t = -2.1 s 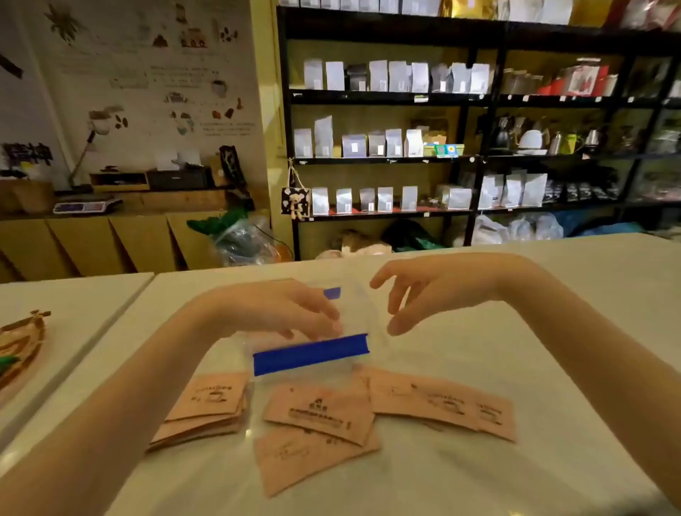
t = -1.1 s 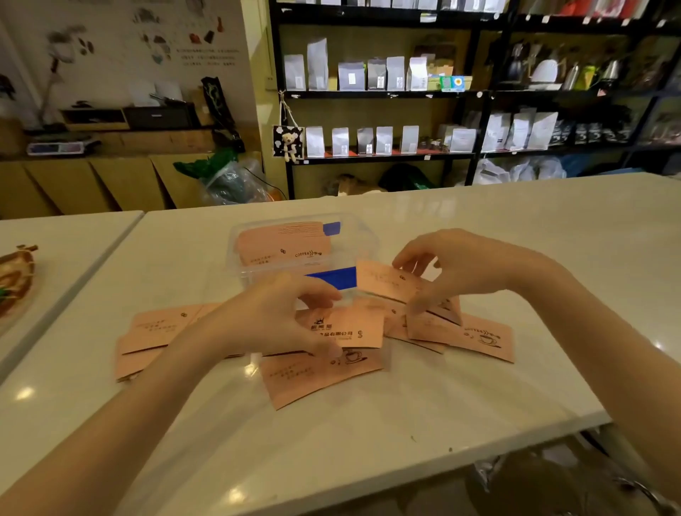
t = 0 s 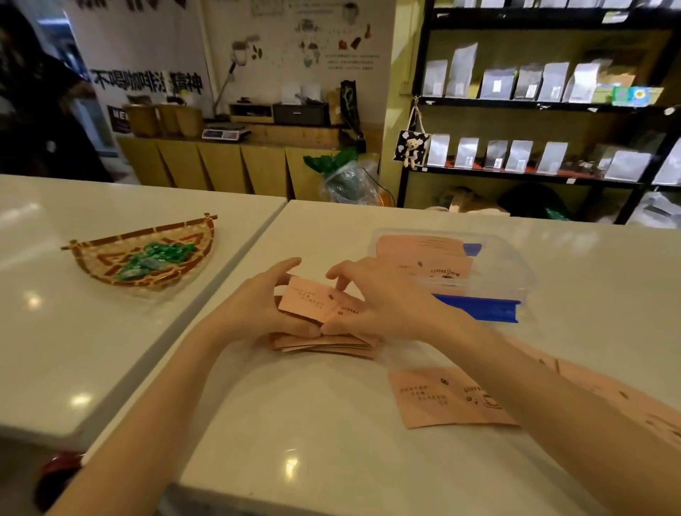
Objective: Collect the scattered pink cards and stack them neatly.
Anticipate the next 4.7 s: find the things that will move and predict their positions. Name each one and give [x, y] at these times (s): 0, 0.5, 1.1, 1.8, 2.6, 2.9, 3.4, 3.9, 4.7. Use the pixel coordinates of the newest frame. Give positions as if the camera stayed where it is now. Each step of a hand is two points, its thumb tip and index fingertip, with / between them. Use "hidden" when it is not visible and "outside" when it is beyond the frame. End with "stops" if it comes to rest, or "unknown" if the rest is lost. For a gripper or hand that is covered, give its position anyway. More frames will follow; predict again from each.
pink card with coffee cup print: [322, 304] [342, 316] [342, 316] [342, 316] hidden hidden hidden hidden hidden
pink card with coffee cup print: [455, 398] [455, 398] [471, 396] [475, 379] [309, 315] [300, 318] hidden hidden hidden
pink card with coffee cup print: [623, 404] [623, 404] [656, 419] [625, 382] [339, 288] [326, 295] [325, 309] [343, 314] [343, 314]
pink card with coffee cup print: [537, 357] [537, 357] [537, 357] [537, 357] [537, 357] [537, 357] [537, 357] [537, 357] [561, 380]
left hand: [323, 332]/[308, 256] [370, 323]/[362, 281] [513, 444]/[488, 342] [511, 429]/[492, 342] [324, 331]/[332, 274] [330, 335]/[332, 286] [326, 334]/[321, 279] [476, 301]/[481, 247] [543, 390]/[543, 332]
right hand: [318, 325]/[318, 272] [373, 317]/[369, 272] [579, 411]/[566, 349] [582, 393]/[575, 334] [327, 314]/[329, 256] [315, 320]/[320, 269] [316, 330]/[320, 280] [440, 308]/[434, 250] [574, 417]/[569, 359]

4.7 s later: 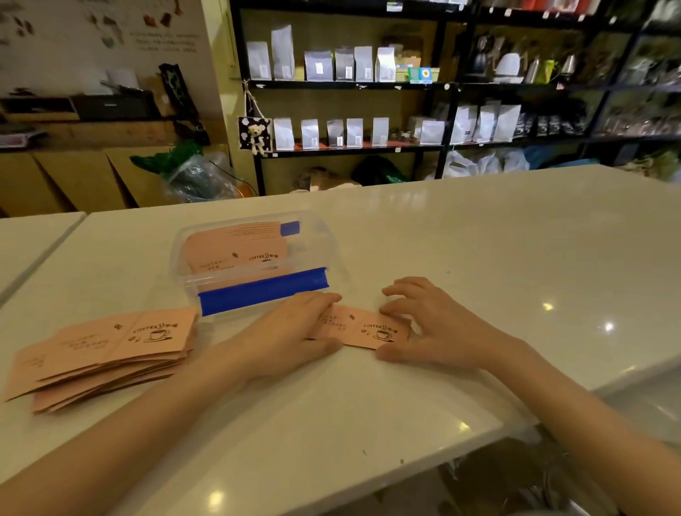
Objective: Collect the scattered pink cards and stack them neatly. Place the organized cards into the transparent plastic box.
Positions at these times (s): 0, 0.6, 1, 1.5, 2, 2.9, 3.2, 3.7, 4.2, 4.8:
pink card with coffee cup print: [359, 327] [291, 302] [165, 292] [91, 336] [107, 345] hidden hidden hidden hidden hidden
stack of pink cards: [106, 362] [106, 362] [106, 362] [106, 362] [108, 362] [108, 358] [151, 343] [255, 328] [249, 329] [248, 322]
left hand: [348, 340]/[347, 289] [286, 323]/[280, 255] [161, 321]/[134, 228] [81, 356]/[74, 305] [97, 338]/[105, 308] [87, 380]/[107, 327] [137, 369]/[140, 307] [248, 348]/[243, 289] [229, 360]/[219, 303] [253, 357]/[227, 300]
right hand: [372, 354]/[371, 305] [319, 321]/[305, 274] [207, 313]/[193, 259] [119, 353]/[127, 302] [128, 339]/[127, 301] [135, 367]/[143, 324] [180, 354]/[184, 316] [279, 346]/[274, 308] [295, 345]/[287, 293] [262, 353]/[254, 295]

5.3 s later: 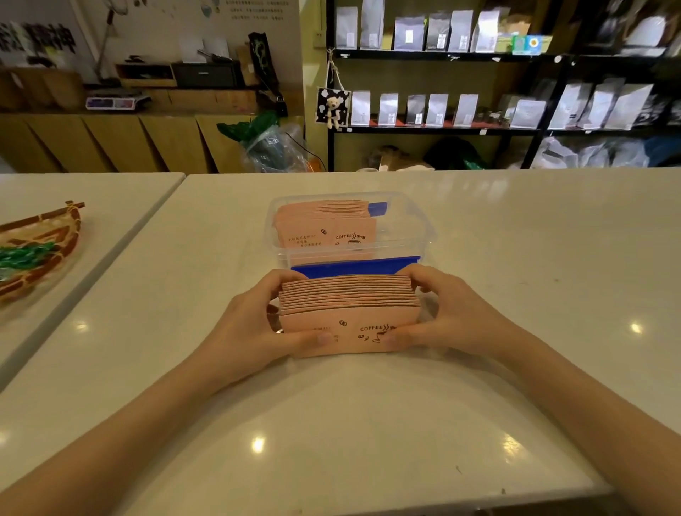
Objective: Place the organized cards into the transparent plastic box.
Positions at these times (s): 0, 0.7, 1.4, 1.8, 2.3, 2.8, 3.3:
stack of pink cards: [349, 313] [350, 314] [336, 193] [331, 225] [329, 236] [331, 238] [335, 237]
left hand: [333, 340]/[322, 281] [324, 343]/[332, 296] [307, 208]/[307, 171] [307, 244]/[306, 215] [296, 238]/[297, 220] [294, 248]/[288, 229] [323, 238]/[332, 216]
right hand: [379, 337]/[372, 280] [381, 333]/[372, 287] [356, 200]/[353, 170] [350, 232]/[344, 205] [373, 212]/[364, 209] [374, 218]/[362, 217] [371, 217]/[361, 212]

